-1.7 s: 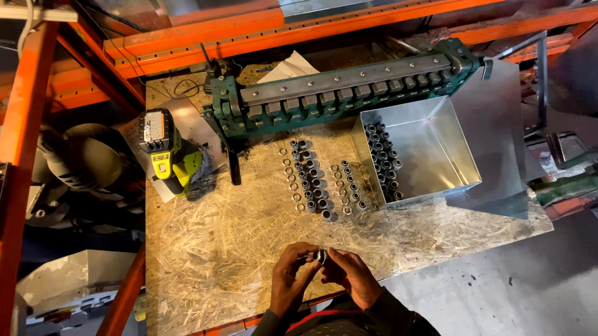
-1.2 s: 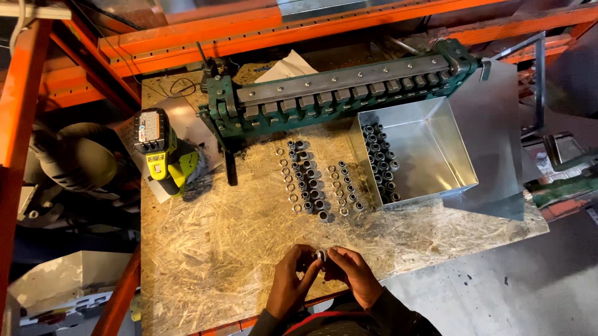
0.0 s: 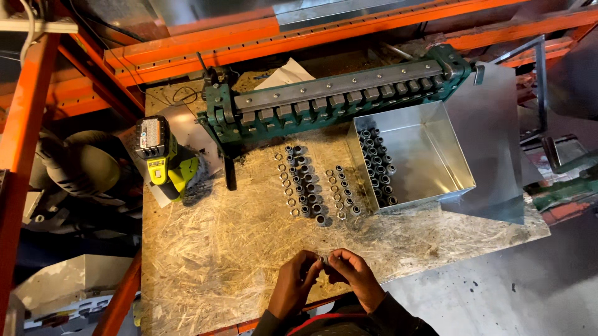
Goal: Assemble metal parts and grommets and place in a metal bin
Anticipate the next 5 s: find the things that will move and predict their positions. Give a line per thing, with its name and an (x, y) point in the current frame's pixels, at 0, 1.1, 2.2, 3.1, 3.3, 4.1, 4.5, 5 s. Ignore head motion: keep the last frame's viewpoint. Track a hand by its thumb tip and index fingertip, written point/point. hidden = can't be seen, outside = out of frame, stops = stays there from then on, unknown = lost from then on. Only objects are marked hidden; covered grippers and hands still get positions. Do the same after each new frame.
gray threaded fitting with locknut: (324, 261) (325, 262) (325, 262) (317, 260) (307, 256) (313, 253) (323, 251) (332, 250)
gray domed cap nut: (320, 219) (320, 219) (320, 219) (320, 219) (320, 219) (322, 250) (331, 250) (340, 248)
left hand: (323, 262)/(320, 262) (323, 266)/(322, 257) (319, 260)/(317, 267) (321, 263)/(317, 254) (309, 259)/(304, 251) (309, 255)/(308, 248) (322, 253)/(321, 246) (333, 253)/(330, 242)
right hand: (330, 256)/(327, 263) (330, 258)/(327, 262) (329, 258)/(326, 263) (323, 251)/(321, 261) (325, 242)/(323, 233) (324, 258)/(328, 247) (333, 259)/(331, 245) (342, 238)/(347, 258)

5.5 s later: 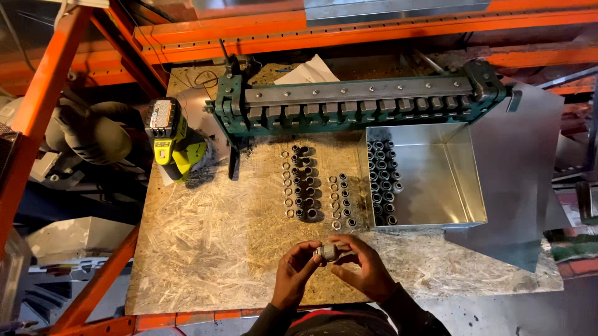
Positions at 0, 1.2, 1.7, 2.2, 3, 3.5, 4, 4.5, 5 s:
right hand: (331, 266)/(329, 239) (324, 267)/(336, 256) (325, 265)/(339, 255) (329, 264)/(337, 251) (332, 265)/(330, 235) (332, 265)/(336, 228) (331, 264)/(325, 238) (332, 260)/(332, 236) (328, 259)/(326, 240)

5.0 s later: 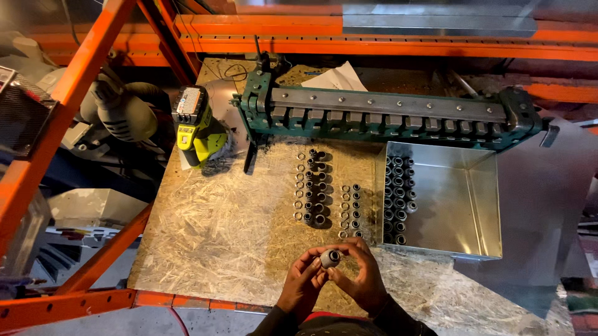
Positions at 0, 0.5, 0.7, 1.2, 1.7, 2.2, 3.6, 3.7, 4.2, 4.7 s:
gray threaded fitting with locknut: (327, 260) (322, 264) (323, 267) (325, 266) (341, 264) (353, 265) (402, 221) (414, 215) stops
gray domed cap nut: (332, 258) (326, 262) (327, 265) (330, 264) (345, 262) (357, 263) (406, 221) (419, 215) (416, 216) (412, 216)
left hand: (321, 259)/(325, 251) (315, 262)/(322, 253) (317, 266)/(320, 258) (319, 265)/(322, 256) (333, 265)/(334, 256) (344, 267)/(341, 259) (348, 261)/(347, 241) (342, 262)/(339, 241) (328, 265)/(324, 245) (320, 270)/(318, 254)
right hand: (330, 268)/(331, 249) (322, 271)/(334, 250) (319, 271)/(336, 245) (327, 270)/(325, 252) (334, 269)/(339, 253) (341, 263)/(346, 265) (389, 232)/(392, 226) (401, 222)/(408, 214) (406, 222)/(413, 216) (408, 224)/(418, 205)

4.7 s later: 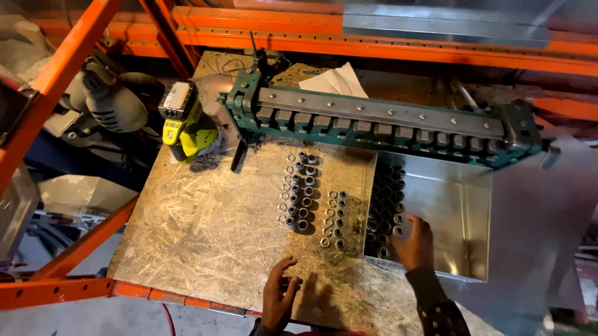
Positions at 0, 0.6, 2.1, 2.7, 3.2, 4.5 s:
gray threaded fitting with black grommet: (291, 222) (291, 222) (298, 239) (298, 249) (299, 255) (300, 262)
thin metal locknut ring: (281, 219) (281, 219) (288, 241) (288, 249) (292, 255) (292, 261)
left hand: (296, 278)/(296, 262) (283, 259)/(283, 247) (287, 243)/(287, 245) (286, 250)/(289, 240) (289, 258)/(292, 245) (289, 266)/(294, 254)
right hand: (395, 237)/(407, 218) (316, 246)/(315, 234) (294, 247)/(297, 233) (301, 258)/(295, 241) (303, 244)/(298, 260) (305, 265)/(302, 262)

